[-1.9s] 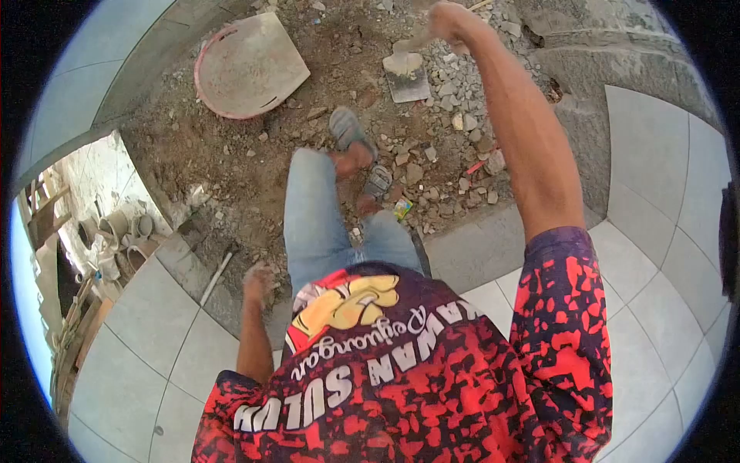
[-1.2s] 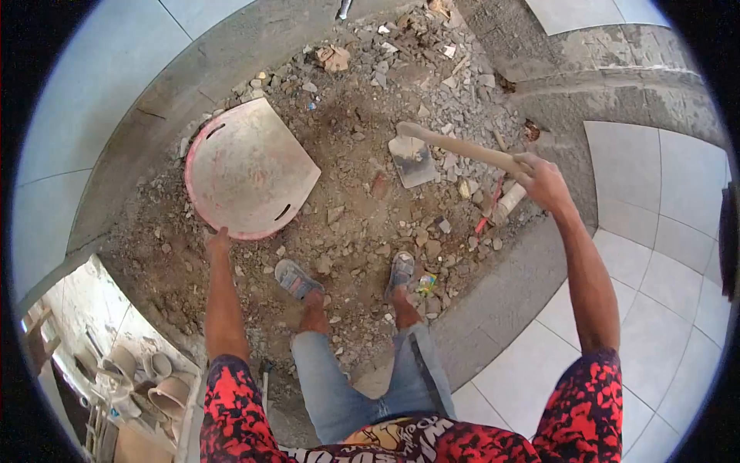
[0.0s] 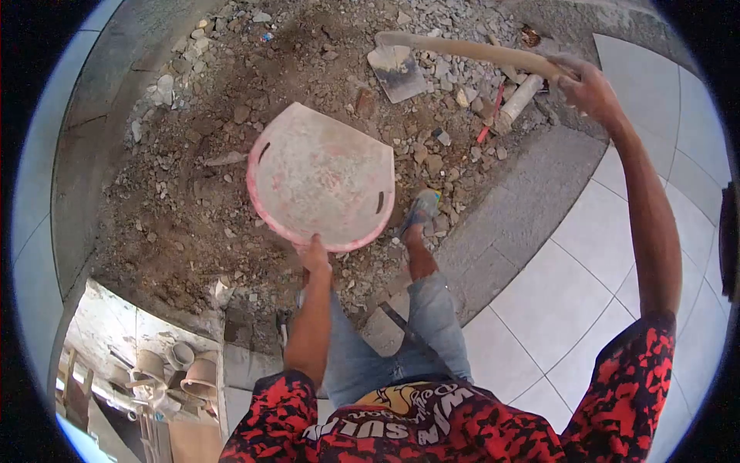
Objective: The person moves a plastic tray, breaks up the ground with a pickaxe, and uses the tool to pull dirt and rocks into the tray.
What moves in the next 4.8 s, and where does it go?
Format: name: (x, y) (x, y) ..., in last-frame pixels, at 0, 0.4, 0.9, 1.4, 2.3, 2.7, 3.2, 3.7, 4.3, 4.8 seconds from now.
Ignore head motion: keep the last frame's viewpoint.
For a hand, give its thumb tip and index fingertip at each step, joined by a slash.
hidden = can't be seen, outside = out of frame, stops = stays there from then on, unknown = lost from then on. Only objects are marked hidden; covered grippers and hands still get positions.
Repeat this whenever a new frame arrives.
pink-rimmed plastic scoop tray: (321, 179) (378, 206) (395, 174) (396, 227) (360, 233) (361, 241) stops
wooden-handled hoe (pickaxe): (468, 50) (495, 52) (536, 79) (521, 69) (478, 62) (486, 98) (453, 129) (497, 60) (441, 151) (414, 239)
left hand: (318, 232)/(299, 233) (375, 253)/(356, 259) (385, 223)/(367, 220) (412, 276)/(397, 277) (370, 276)/(366, 278) (402, 239)/(403, 234) (475, 246)/(462, 244) (491, 132)/(478, 124) (436, 265)/(423, 258) (394, 361)/(380, 351)
right hand: (558, 79)/(551, 60) (572, 60)/(561, 43) (599, 115)/(590, 101) (596, 103)/(587, 86) (580, 106)/(579, 90) (554, 183)/(558, 166) (447, 145)/(452, 134) (479, 54)/(484, 56) (425, 143)/(426, 144) (399, 247)/(398, 255)

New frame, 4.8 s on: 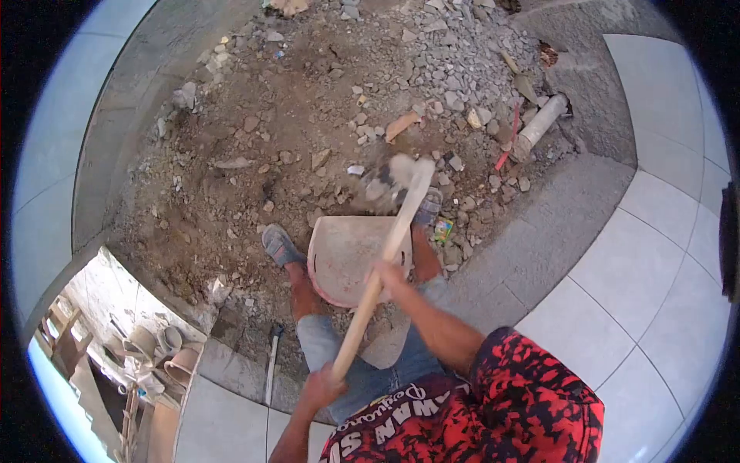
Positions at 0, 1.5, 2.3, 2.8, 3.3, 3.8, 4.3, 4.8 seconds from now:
wooden-handled hoe (pickaxe): (388, 255) (473, 175) (392, 266) (489, 61) (350, 155) (363, 177) (322, 165) (334, 216)
left hand: (345, 385)/(333, 371) (439, 283)/(427, 268) (330, 398)/(318, 382) (469, 139)/(457, 133) (358, 295)/(351, 285) (367, 336)/(352, 322) (353, 301)/(340, 287) (363, 346)/(353, 337)
right hand: (373, 263)/(371, 271) (458, 177)/(459, 178) (378, 271)/(382, 269) (469, 65)/(473, 72) (341, 164)/(351, 158) (351, 209)/(359, 192) (322, 171)/(329, 172) (323, 184)/(330, 182)

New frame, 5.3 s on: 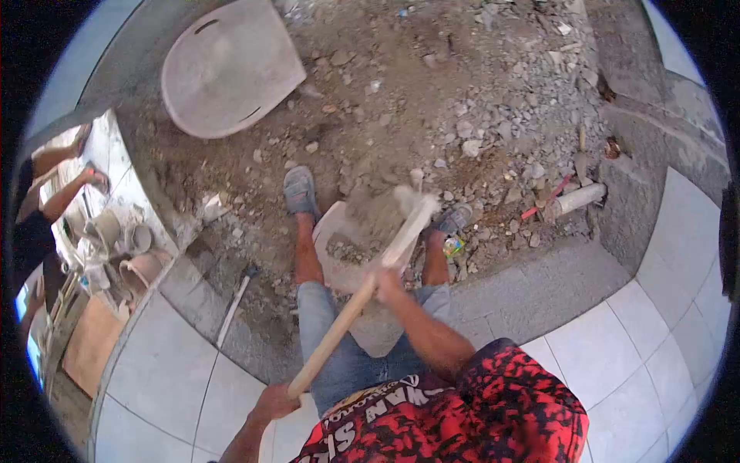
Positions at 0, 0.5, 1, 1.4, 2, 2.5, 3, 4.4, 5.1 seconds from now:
wooden-handled hoe (pickaxe): (375, 278) (535, 162) (486, 211) (444, 261) (522, 181) (476, 163) (407, 226) (385, 152) (332, 51)
left hand: (301, 404)/(292, 390) (467, 243)/(463, 228) (425, 306)/(418, 285) (381, 375)/(373, 354) (429, 278)/(423, 260) (429, 273)/(418, 254) (386, 352)/(374, 337) (365, 309)/(354, 292) (323, 183)/(318, 176)
right hand: (375, 265)/(373, 266) (550, 131)/(552, 131) (485, 189)/(482, 191) (439, 247)/(437, 249) (517, 173)/(527, 170) (474, 142)/(482, 143) (402, 206)/(408, 206) (375, 152)/(400, 137) (327, 40)/(354, 28)

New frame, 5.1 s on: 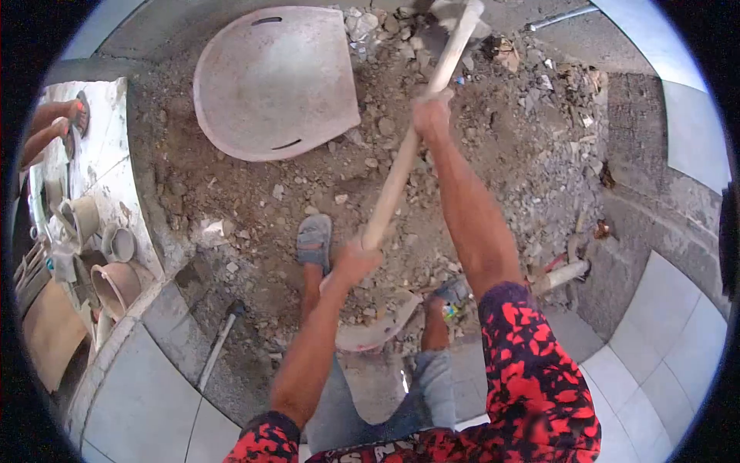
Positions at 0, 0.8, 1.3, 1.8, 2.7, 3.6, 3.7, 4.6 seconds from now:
wooden-handled hoe (pickaxe): (424, 116) (411, 113) (447, 254) (448, 133) (435, 273) (440, 283) (479, 234) (391, 369)
left hand: (380, 255)/(369, 243) (363, 257)/(350, 242) (408, 376)/(398, 361) (427, 262)/(417, 253) (410, 410)/(397, 386) (352, 410)/(343, 393) (411, 364)/(403, 349) outside
right hand: (418, 100)/(446, 96) (399, 111)/(417, 108) (431, 259)/(445, 249) (438, 112)/(459, 109) (433, 221)/(431, 225) (450, 248)/(469, 239) (490, 184)/(506, 180) (396, 339)/(405, 333)

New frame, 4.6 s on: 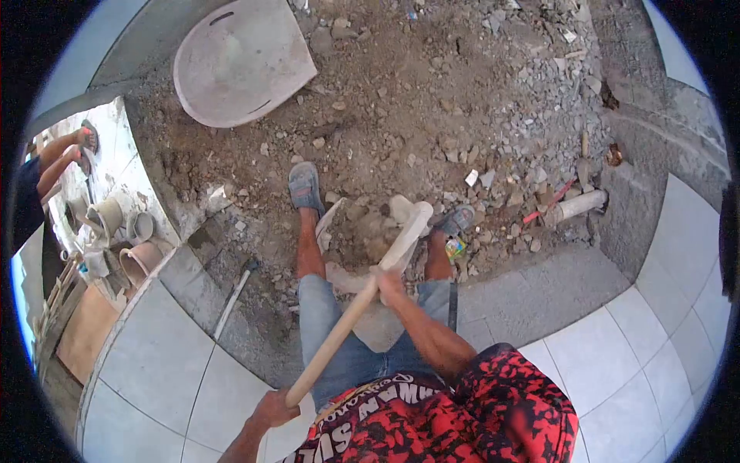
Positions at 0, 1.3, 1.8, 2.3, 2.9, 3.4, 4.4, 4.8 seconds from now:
wooden-handled hoe (pickaxe): (368, 293) (386, 231) (369, 279) (463, 196) (415, 263) (473, 235) (509, 219) (543, 187)
left hand: (303, 411)/(295, 397) (369, 362)/(358, 347) (294, 400)/(286, 386) (416, 296)/(410, 278) (354, 391)/(339, 378) (367, 335)/(358, 315) (426, 320)/(419, 302) (482, 243)/(478, 223)
right hand: (377, 265)/(389, 260) (388, 183)/(390, 191) (372, 258)/(378, 257) (475, 153)/(486, 150) (413, 239)/(415, 243) (482, 223)/(496, 226) (512, 212)/(517, 211) (553, 169)/(549, 175)

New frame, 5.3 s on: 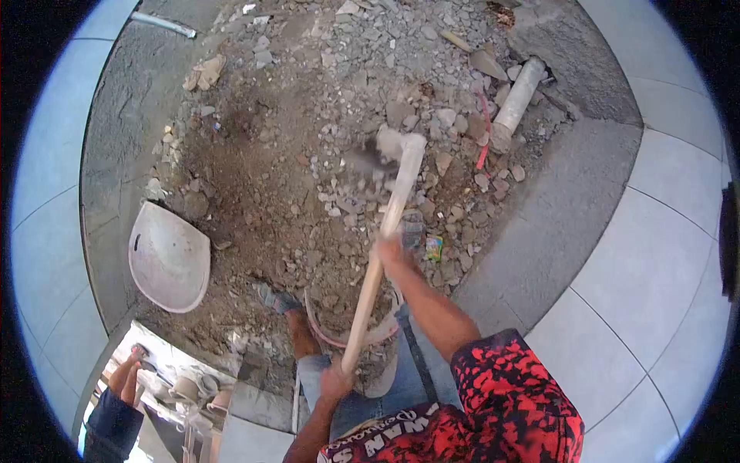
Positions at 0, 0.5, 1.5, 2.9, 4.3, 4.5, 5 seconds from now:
wooden-handled hoe (pickaxe): (384, 241) (419, 150) (401, 171) (326, 306) (328, 342) (337, 362) (352, 382)
left hand: (355, 375)/(342, 358) (378, 262)/(367, 245) (372, 292)/(361, 282) (322, 403)/(318, 395) (355, 424)/(350, 412) (365, 441)/(359, 432) outside/(352, 457)
right hand: (376, 236)/(401, 228) (424, 122)/(430, 125) (403, 129)/(409, 131) (330, 268)/(340, 256) (315, 292)/(320, 289) (328, 321)/(331, 318) (360, 352)/(363, 348)

